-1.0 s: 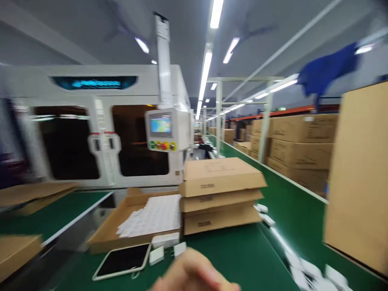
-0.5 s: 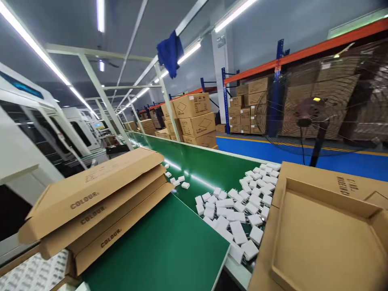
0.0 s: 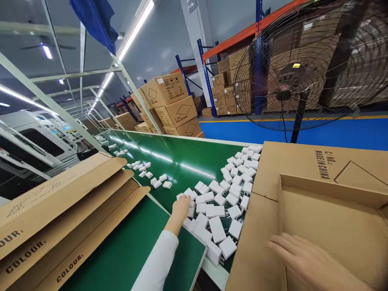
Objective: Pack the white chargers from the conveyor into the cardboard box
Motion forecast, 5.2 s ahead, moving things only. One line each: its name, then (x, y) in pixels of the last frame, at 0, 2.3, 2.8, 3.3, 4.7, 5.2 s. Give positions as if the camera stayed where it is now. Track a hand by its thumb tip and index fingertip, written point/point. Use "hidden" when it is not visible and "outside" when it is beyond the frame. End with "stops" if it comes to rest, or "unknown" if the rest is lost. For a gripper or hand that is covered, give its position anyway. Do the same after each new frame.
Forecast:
pair of white chargers: hidden (268, 252) (280, 262) (296, 276) hidden hidden
left hand: (184, 204)/(190, 201) (201, 210)/(206, 204) (202, 215)/(210, 205) (199, 221)/(207, 219) outside unknown
right hand: (290, 251)/(269, 246) (269, 245)/(265, 240) unknown

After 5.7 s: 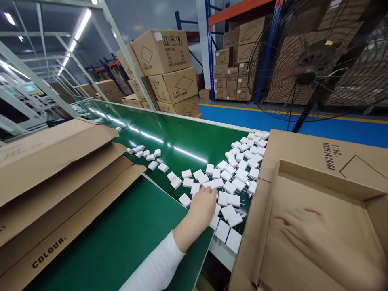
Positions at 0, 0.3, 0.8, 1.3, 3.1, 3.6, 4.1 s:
pair of white chargers: hidden hidden (221, 190) (227, 198) (254, 254) outside hidden
left hand: (212, 202)/(219, 199) (208, 198)/(212, 192) (222, 195)/(218, 191) (218, 197)/(229, 199) (265, 273)/(264, 239) outside outside/(297, 283)
right hand: (274, 217)/(268, 217) (240, 202)/(237, 197) (239, 191)/(242, 189) (240, 193)/(233, 188) unknown

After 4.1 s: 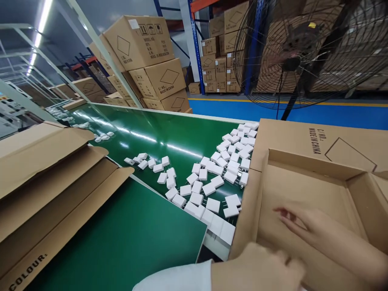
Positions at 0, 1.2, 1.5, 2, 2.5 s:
white charger: hidden (239, 228) (260, 253) hidden hidden
left hand: (292, 279)/(286, 267) (237, 222)/(244, 212) (267, 272)/(265, 243) (265, 260)/(256, 253) (210, 192)/(212, 188)
right hand: (274, 205)/(268, 205) (275, 230)/(258, 219) unknown

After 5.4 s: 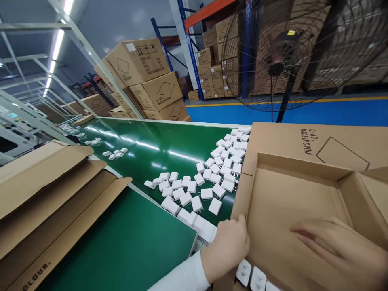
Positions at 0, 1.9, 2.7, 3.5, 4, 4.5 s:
pair of white chargers: hidden (264, 217) (288, 256) (282, 280) hidden hidden
left hand: (244, 231)/(240, 221) (228, 212)/(226, 201) (232, 218)/(245, 224) (286, 287)/(276, 252) (220, 227)/(218, 215) (222, 224)/(220, 215)

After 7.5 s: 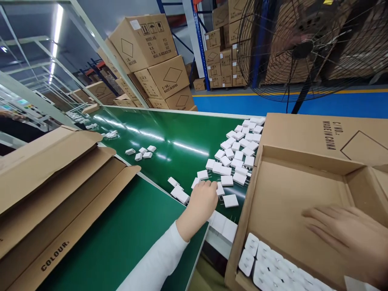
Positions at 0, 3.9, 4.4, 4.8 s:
pair of white chargers: hidden (345, 275) (317, 264) (317, 264)
pair of white chargers: hidden (317, 257) (302, 256) (302, 256)
left hand: (214, 194)/(221, 194) (321, 270)/(307, 245) (235, 198)/(248, 195) (227, 209)/(226, 205)
right hand: (297, 219)/(291, 219) (340, 285)/(330, 260) unknown

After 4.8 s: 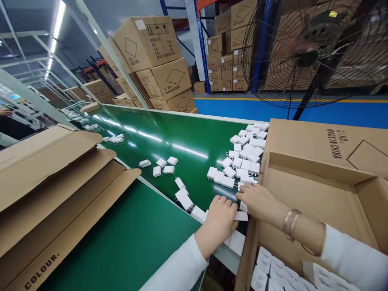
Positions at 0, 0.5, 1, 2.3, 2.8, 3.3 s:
pair of white chargers: (240, 215) (228, 204) (222, 202) (259, 241) (282, 243) hidden
pair of white chargers: (245, 186) (242, 188) (242, 190) (291, 235) (294, 246) hidden
left hand: (234, 217)/(232, 213) (229, 211)/(222, 193) (215, 211)/(219, 202) (274, 261)/(273, 225) (275, 249)/(273, 237) (234, 193)/(236, 190)
right hand: (249, 201)/(242, 203) (249, 194)/(246, 189) (249, 196)/(242, 192) (287, 243)/(274, 222) (296, 253)/(294, 244) (277, 185)/(263, 186)

